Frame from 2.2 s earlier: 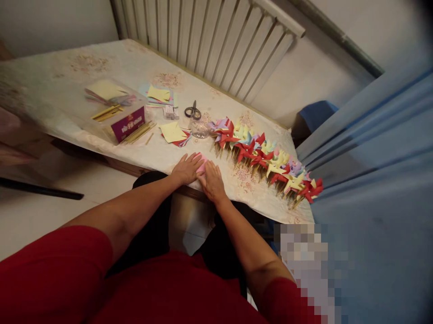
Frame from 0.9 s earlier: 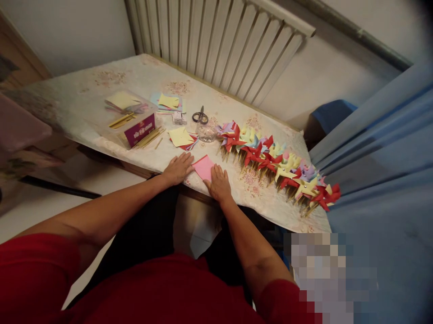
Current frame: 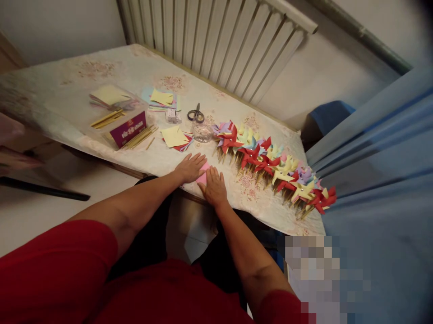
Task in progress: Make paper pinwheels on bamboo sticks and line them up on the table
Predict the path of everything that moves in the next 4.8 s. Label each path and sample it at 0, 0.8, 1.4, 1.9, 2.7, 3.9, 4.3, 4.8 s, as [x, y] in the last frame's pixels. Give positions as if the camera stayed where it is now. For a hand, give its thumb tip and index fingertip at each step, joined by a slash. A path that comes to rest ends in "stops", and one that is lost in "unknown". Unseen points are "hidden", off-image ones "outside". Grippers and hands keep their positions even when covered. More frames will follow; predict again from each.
left hand: [205, 171]/[207, 160] [203, 171]/[205, 161] [202, 172]/[205, 161] [201, 172]/[204, 162] [200, 175]/[204, 162] [196, 180]/[195, 165] [175, 167]/[178, 165] [182, 167]/[186, 165]

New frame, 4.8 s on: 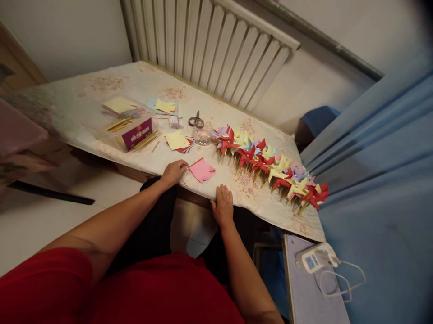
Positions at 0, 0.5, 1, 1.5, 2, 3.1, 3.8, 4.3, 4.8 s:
left hand: [185, 168]/[187, 166] [187, 167]/[189, 168] [188, 170]/[189, 172] [184, 173]/[189, 173] [186, 169]/[187, 171] [187, 169]/[187, 172] [187, 169]/[187, 172] [189, 164]/[190, 165] [198, 171]/[196, 166]

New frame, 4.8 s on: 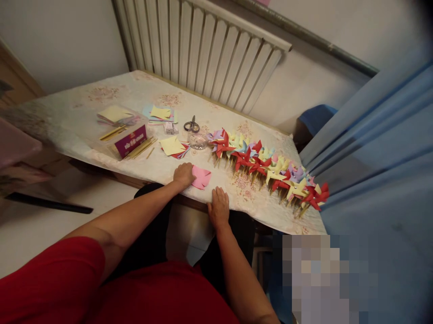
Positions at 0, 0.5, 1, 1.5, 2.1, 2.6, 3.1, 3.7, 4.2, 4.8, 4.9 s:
pink paper square with diagonal cuts: [201, 177] [202, 177] [202, 174] [201, 155] [176, 147] [168, 161] [185, 184] [204, 205] [209, 203] [213, 201] [215, 199]
red paper square with diagonal cuts: [195, 179] [195, 179] [195, 179] [195, 179] [195, 179] [195, 179] [195, 179] [195, 179] [195, 179] [197, 175] [188, 172]
left hand: [194, 176]/[192, 171] [194, 176]/[195, 175] [196, 171]/[195, 170] [197, 157]/[197, 152] [171, 153]/[169, 144] [164, 165]/[164, 157] [180, 185]/[183, 177] [200, 204]/[199, 201] [189, 176]/[185, 172] [192, 174]/[188, 173] [189, 171]/[184, 170]

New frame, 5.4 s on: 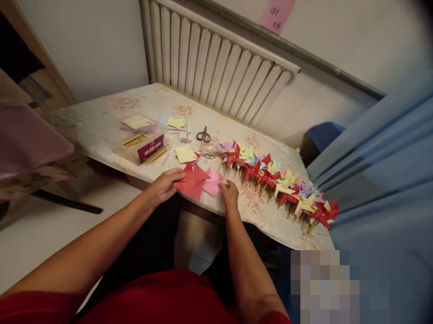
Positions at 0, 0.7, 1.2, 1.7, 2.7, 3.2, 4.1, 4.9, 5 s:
red paper square with diagonal cuts: [191, 181] [201, 199] [204, 200] [199, 204] [209, 196] [209, 191] stops
left hand: [187, 176]/[185, 175] [195, 174]/[196, 181] [202, 193]/[203, 188] [201, 195]/[201, 191] [196, 188]/[206, 189] [202, 194]/[203, 184] [201, 189]/[203, 180] [198, 181]/[205, 179] [194, 176]/[204, 178]
right hand: [221, 181]/[225, 181] [208, 195]/[209, 197] [209, 196]/[207, 197] [215, 193]/[214, 194] [216, 192]/[218, 197] [217, 190]/[217, 192] [219, 194]/[219, 194] stops

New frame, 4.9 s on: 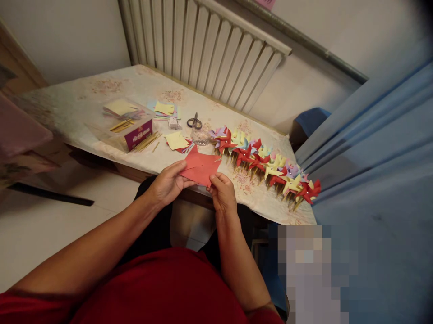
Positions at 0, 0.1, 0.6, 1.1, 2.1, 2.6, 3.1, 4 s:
pink paper square with diagonal cuts: hidden hidden hidden hidden [198, 176] [172, 162] [164, 161] [207, 172]
red paper square with diagonal cuts: [200, 167] [200, 167] [200, 170] [202, 178] [229, 182] [212, 166] [205, 162] [194, 157]
left hand: [188, 163]/[195, 161] [184, 158]/[195, 160] [187, 165]/[194, 165] [195, 175]/[196, 173] [191, 172]/[188, 172] [167, 162]/[168, 156] [158, 160]/[159, 152] [203, 169]/[199, 168]
right hand: [210, 176]/[210, 176] [210, 176]/[210, 176] [209, 178]/[209, 178] [212, 183]/[212, 186] [236, 186]/[235, 188] [218, 167]/[218, 170] unknown

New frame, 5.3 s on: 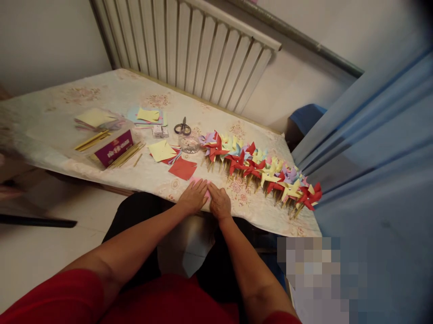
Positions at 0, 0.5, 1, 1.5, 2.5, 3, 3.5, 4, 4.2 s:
pink paper square with diagonal cuts: [204, 189] [204, 189] [204, 189] [204, 189] [204, 189] [204, 189] [200, 191] [200, 173] [193, 169]
left hand: [207, 196]/[209, 185] [201, 209]/[203, 195] [184, 199]/[189, 196] [180, 171]/[183, 179] [167, 148]/[172, 153] [170, 148]/[175, 154] [174, 151]/[178, 157] [186, 160]/[191, 158] [188, 168]/[190, 170]
right hand: [214, 196]/[208, 185] [213, 195]/[207, 185] [219, 195]/[215, 189] [218, 195]/[215, 192] [218, 194]/[215, 191] [209, 181]/[211, 179] [204, 181]/[207, 185] [205, 167]/[211, 170] [198, 163]/[204, 165]

